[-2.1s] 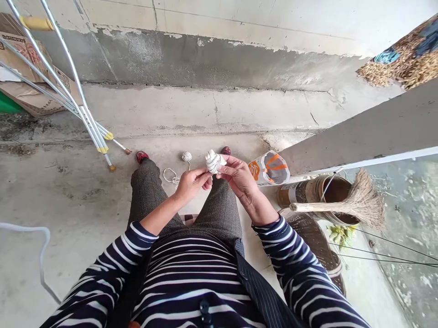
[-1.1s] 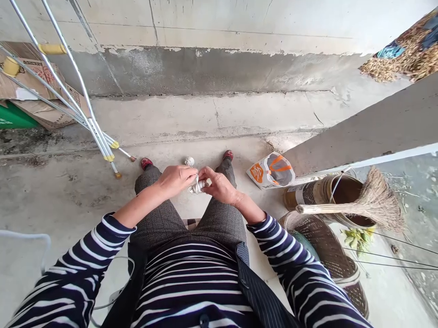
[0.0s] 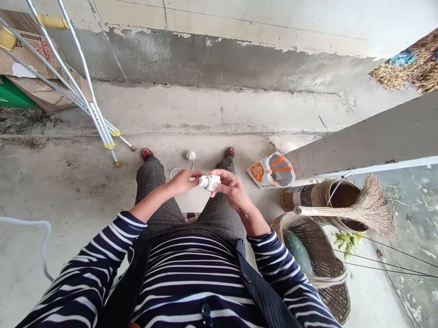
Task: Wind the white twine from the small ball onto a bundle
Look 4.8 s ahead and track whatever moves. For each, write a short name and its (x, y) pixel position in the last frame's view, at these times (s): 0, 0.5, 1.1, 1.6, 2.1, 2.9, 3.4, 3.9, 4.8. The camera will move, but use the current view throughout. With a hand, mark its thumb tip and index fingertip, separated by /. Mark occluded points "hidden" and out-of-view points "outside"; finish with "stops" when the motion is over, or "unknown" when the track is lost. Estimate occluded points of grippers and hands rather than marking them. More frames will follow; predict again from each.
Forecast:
wound white twine bundle: (210, 182) (254, 165) (290, 157) (351, 144) (309, 126) (353, 138) (252, 142) (252, 139) (233, 160)
left hand: (201, 181)/(207, 181) (195, 177)/(195, 181) (187, 168)/(192, 169) (195, 164)/(199, 156) (204, 177)/(209, 181) (184, 149)/(189, 155) (212, 144)/(217, 143) (224, 169)/(220, 181) (223, 164)/(220, 169)
right hand: (213, 186)/(211, 176) (255, 171)/(255, 155) outside (320, 163)/(345, 130) (302, 143)/(319, 129) (328, 155)/(354, 127) (255, 147)/(257, 132) (255, 144)/(259, 127) (236, 163)/(236, 150)

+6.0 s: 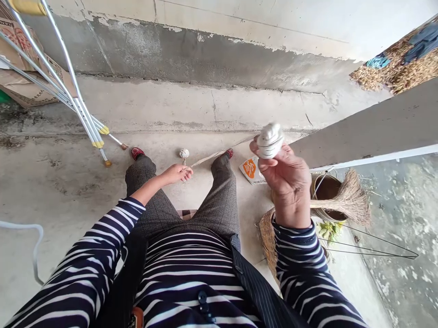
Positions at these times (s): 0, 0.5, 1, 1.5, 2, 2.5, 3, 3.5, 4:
wound white twine bundle: (270, 141) (293, 148) (222, 145) (225, 147) (209, 168) (198, 187) (209, 175) (205, 183) (211, 182)
left hand: (190, 173)/(192, 175) (186, 156)/(195, 148) (224, 165)/(222, 159) (197, 180)/(203, 178) (203, 170)/(201, 180) (199, 168)/(196, 172) (204, 180)/(202, 183) (205, 190)/(200, 196) (202, 189)/(203, 184)
right hand: (267, 150)/(267, 131) (287, 156)/(292, 134) (226, 149)/(227, 137) (224, 151)/(228, 142) (211, 169)/(203, 169) (202, 191)/(198, 176) (211, 178)/(210, 171) (207, 184)/(206, 176) (211, 185)/(212, 177)

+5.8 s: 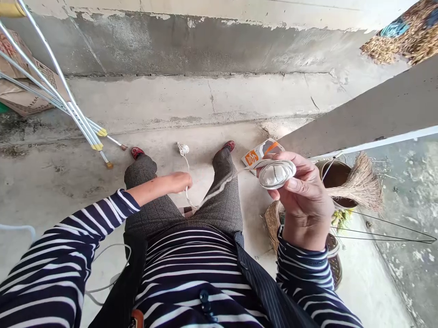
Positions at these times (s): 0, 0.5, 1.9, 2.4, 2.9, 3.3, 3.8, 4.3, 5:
wound white twine bundle: (276, 174) (254, 170) hidden (292, 137) (252, 143) (223, 158) (222, 164) (217, 170) (214, 170)
right hand: (285, 183)/(277, 162) (259, 177)/(254, 160) unknown

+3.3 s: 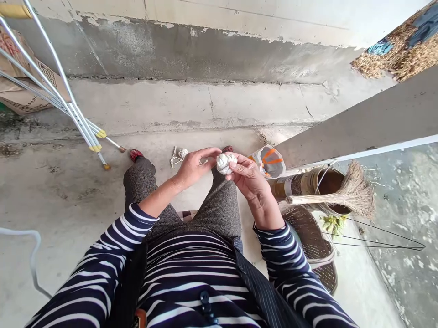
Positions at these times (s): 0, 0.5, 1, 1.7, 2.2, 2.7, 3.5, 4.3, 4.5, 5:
wound white twine bundle: (226, 163) (225, 169) (220, 175) (216, 175) (223, 176) (218, 182) (229, 165) (199, 189) (199, 190) (219, 171)
left hand: (220, 160)/(222, 155) (210, 164)/(212, 164) (201, 168)/(203, 171) (213, 172)/(216, 168) (195, 174)/(199, 174) (192, 175)/(195, 178) (195, 188)/(199, 187) (194, 172)/(193, 180) (193, 177)/(194, 183) (193, 181)/(191, 186)
right hand: (229, 164)/(227, 156) (228, 169)/(224, 162) (224, 174)/(219, 167) (221, 177)/(218, 168) (225, 176)/(222, 171) (222, 183)/(219, 174) (232, 166)/(232, 160) (200, 194)/(197, 186) (200, 198)/(199, 180) (220, 177)/(223, 164)

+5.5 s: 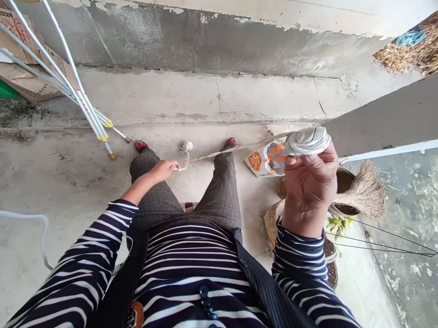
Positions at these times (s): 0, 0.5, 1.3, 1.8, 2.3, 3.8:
wound white twine bundle: (308, 141) (381, 169) (252, 150) (233, 148) (228, 158) (239, 172)
left hand: (176, 167)/(179, 172) (162, 137)/(167, 136) (185, 140)/(189, 135) (227, 147)/(227, 150) (211, 154)/(217, 159) (200, 159)/(201, 160)
right hand: (300, 153)/(311, 137) (355, 181)/(387, 155) (259, 157)/(262, 140) (234, 152)/(233, 142) (231, 162)/(228, 151) (244, 179)/(239, 163)

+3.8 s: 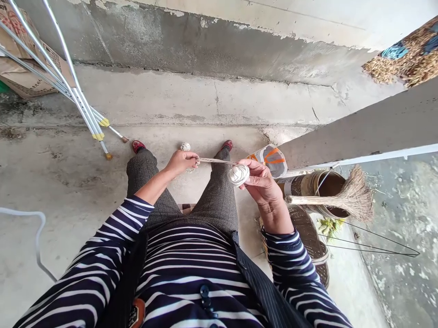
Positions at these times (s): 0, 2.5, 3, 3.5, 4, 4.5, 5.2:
wound white twine bundle: (239, 174) (267, 171) (225, 168) (222, 177) (222, 178) (221, 180) (229, 159)
right hand: (244, 181)/(239, 165) (275, 174)/(263, 158) (228, 174)/(225, 159) (227, 184)/(222, 161) (226, 184)/(224, 168) (222, 185)/(221, 175) (227, 163)/(233, 157)

